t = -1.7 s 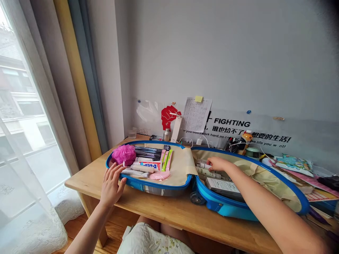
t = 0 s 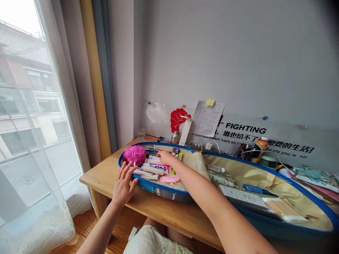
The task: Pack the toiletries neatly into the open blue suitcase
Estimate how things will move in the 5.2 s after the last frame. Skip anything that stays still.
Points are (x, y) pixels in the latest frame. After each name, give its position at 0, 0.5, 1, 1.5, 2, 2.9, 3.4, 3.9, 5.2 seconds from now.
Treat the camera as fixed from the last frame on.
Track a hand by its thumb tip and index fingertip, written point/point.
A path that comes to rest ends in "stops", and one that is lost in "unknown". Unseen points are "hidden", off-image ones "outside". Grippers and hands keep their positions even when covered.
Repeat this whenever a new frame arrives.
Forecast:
small gray tube with white cap: (216, 169) (216, 169) (215, 168) (217, 162) (166, 150) (153, 153) stops
long white box: (242, 196) (242, 196) (242, 196) (242, 196) (242, 196) (242, 196) (242, 196) (239, 195) (155, 146)
right hand: (154, 160)/(155, 156) (194, 146)/(190, 146) (214, 170)/(214, 167) (217, 164)/(218, 162) (169, 154)/(170, 150) (155, 158)/(155, 155) (203, 149)/(197, 149) (256, 204)/(239, 195) (159, 149)/(160, 143)

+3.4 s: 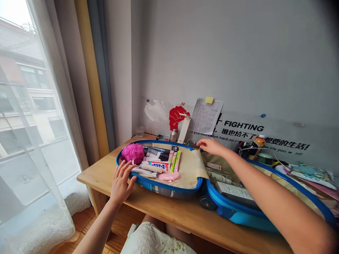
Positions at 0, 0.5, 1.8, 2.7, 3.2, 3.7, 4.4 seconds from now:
long white box: (235, 191) (238, 191) (153, 144) stops
black cylindrical bottle: (239, 200) (239, 200) (239, 200) (239, 200) (244, 198) (247, 196) (143, 167)
left hand: (134, 175)/(135, 166) (134, 175)/(135, 165) (135, 175)/(135, 165) (134, 175)/(135, 165) (134, 174)/(134, 165) (134, 174)/(135, 165) (145, 180)/(136, 158)
right hand: (201, 146)/(196, 146) (253, 199)/(236, 191) (157, 147)/(158, 141) (181, 143)/(178, 139) (258, 213)/(237, 202) (260, 201)/(248, 191) (148, 173)/(151, 163)

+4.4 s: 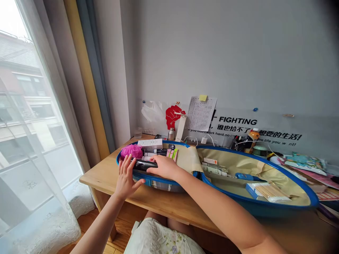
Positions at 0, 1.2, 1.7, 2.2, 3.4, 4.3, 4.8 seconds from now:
black cylindrical bottle: (140, 164) (144, 169) stops
pale green tube: (216, 171) (213, 170) (212, 171) (212, 169) (148, 160) (149, 153) (150, 153)
left hand: (144, 177)/(134, 158) (141, 172)/(145, 163) stops
right hand: (146, 171)/(149, 161) (217, 175)/(215, 170) (216, 176)/(215, 170) (216, 175)/(216, 171) (153, 165)/(149, 158) (152, 155)/(153, 150) (188, 142)/(189, 144)

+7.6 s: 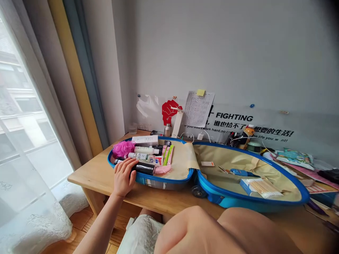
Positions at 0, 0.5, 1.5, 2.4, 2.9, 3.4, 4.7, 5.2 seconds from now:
blue tube: (241, 173) (241, 173) (224, 148) (135, 155) (136, 155) (140, 158) stops
small white and orange packet: (207, 164) (207, 164) (207, 164) (207, 164) (207, 164) (207, 164) (176, 150) (164, 159)

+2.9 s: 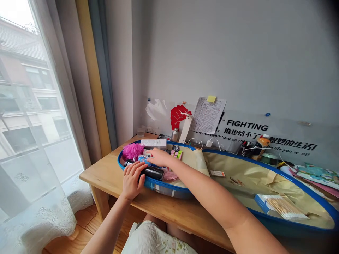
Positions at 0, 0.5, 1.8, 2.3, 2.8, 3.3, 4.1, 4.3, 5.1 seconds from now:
small white and orange packet: (218, 174) (218, 174) (186, 157) (173, 165) (172, 171) stops
small metal hair clips: (235, 181) (235, 181) (235, 181) (235, 181) (235, 181) (235, 181) (231, 179) (230, 180) (186, 151)
right hand: (147, 159)/(146, 153) (211, 153)/(210, 156) (192, 155)/(186, 152) (179, 162)/(173, 161) (175, 171)/(179, 173) (204, 147)/(205, 150) (226, 178)/(229, 176) (224, 177)/(226, 175) (184, 145)/(183, 147)

